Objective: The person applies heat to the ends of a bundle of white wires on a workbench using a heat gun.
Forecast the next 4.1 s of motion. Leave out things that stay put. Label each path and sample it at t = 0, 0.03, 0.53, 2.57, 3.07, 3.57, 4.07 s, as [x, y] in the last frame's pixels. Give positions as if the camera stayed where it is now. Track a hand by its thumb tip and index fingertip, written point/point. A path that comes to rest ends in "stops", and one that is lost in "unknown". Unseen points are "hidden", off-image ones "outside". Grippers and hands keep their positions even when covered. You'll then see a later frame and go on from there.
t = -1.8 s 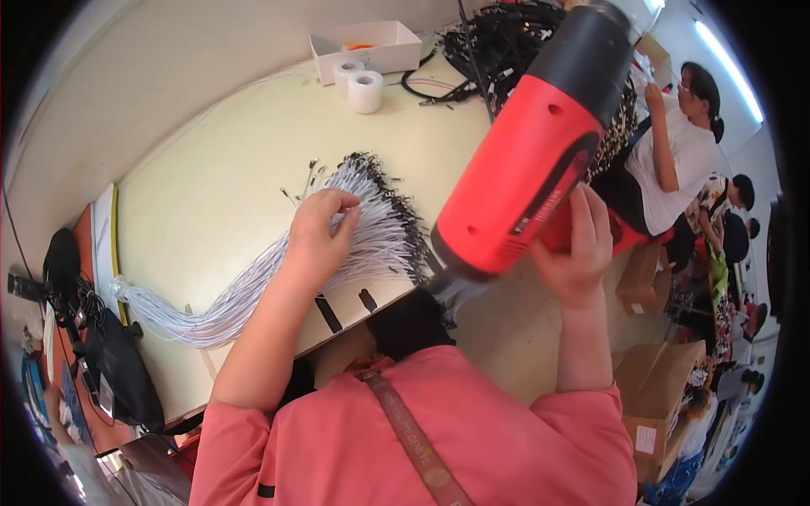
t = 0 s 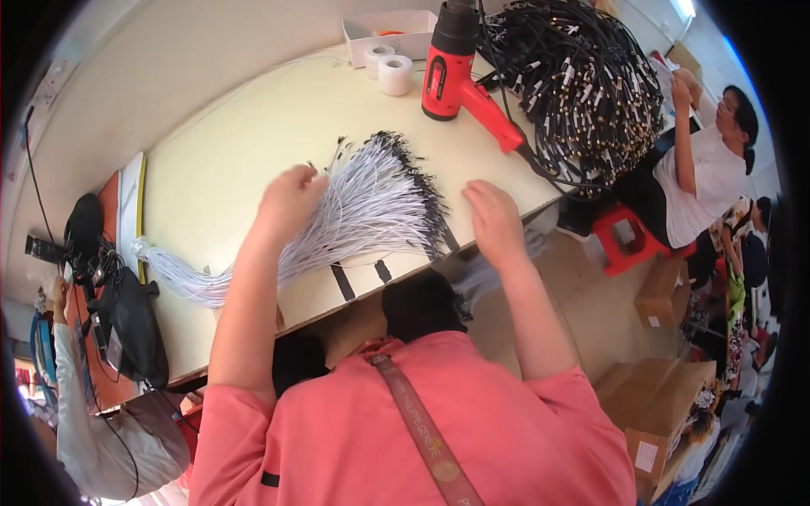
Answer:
bundle of white wires with black tips: [301, 250] [300, 253] [264, 259] hidden [470, 212] [360, 87] [277, 189]
left hand: [322, 180]/[311, 174] [326, 183]/[314, 174] [371, 226]/[371, 190] unknown
right hand: [477, 205]/[471, 191] [477, 205]/[470, 191] [481, 204]/[472, 190] [482, 174]/[490, 130] [376, 319]/[346, 82] [502, 224]/[491, 191] [437, 150]/[434, 149]

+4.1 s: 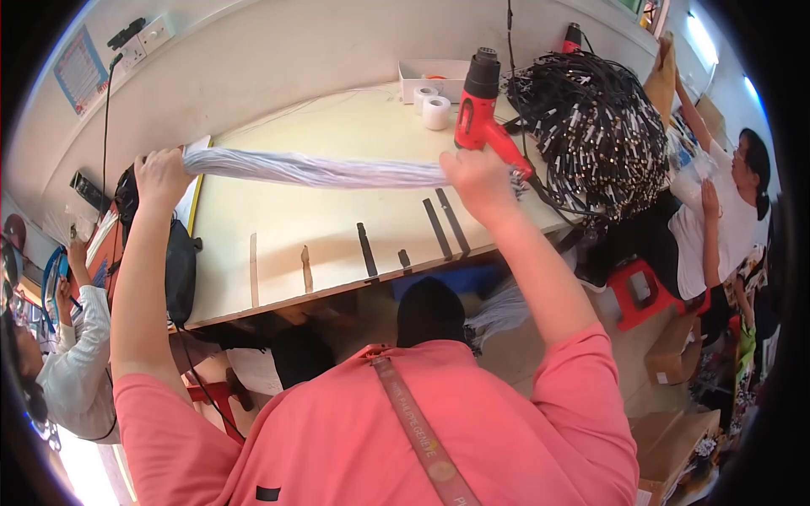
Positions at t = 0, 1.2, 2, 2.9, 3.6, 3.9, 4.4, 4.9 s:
bundle of white wires with black tips: [335, 172] [377, 216] [377, 216] [372, 216] [348, 215] [350, 215] [366, 217] [336, 217]
left hand: [196, 170]/[180, 160] [411, 168]/[413, 173] [479, 282]/[485, 278] [411, 229]/[408, 180] [421, 215]/[422, 201] [417, 214]/[423, 205] [423, 205]/[422, 201] [431, 220]/[429, 186]
right hand: [460, 168]/[458, 166] [434, 223]/[431, 210] [527, 314]/[525, 319] [558, 365]/[558, 366] [510, 347]/[510, 342] [502, 349]/[501, 344] [461, 288]/[450, 284] [470, 190]/[446, 188]

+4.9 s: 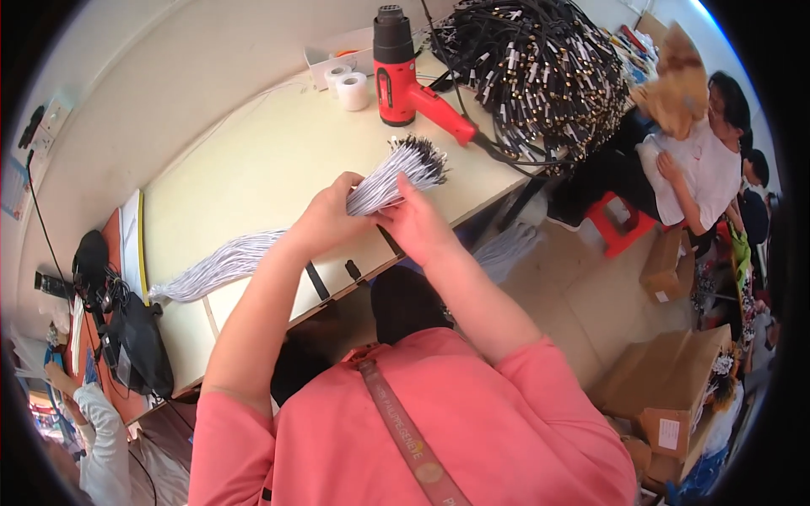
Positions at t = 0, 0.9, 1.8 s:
bundle of white wires with black tips: [272, 245] [299, 246] [327, 250]
left hand: [373, 219]/[362, 181] [347, 174]/[371, 195] [388, 190]/[399, 196]
right hand: [407, 173]/[381, 177] [388, 185]/[369, 191] [392, 156]/[378, 196]

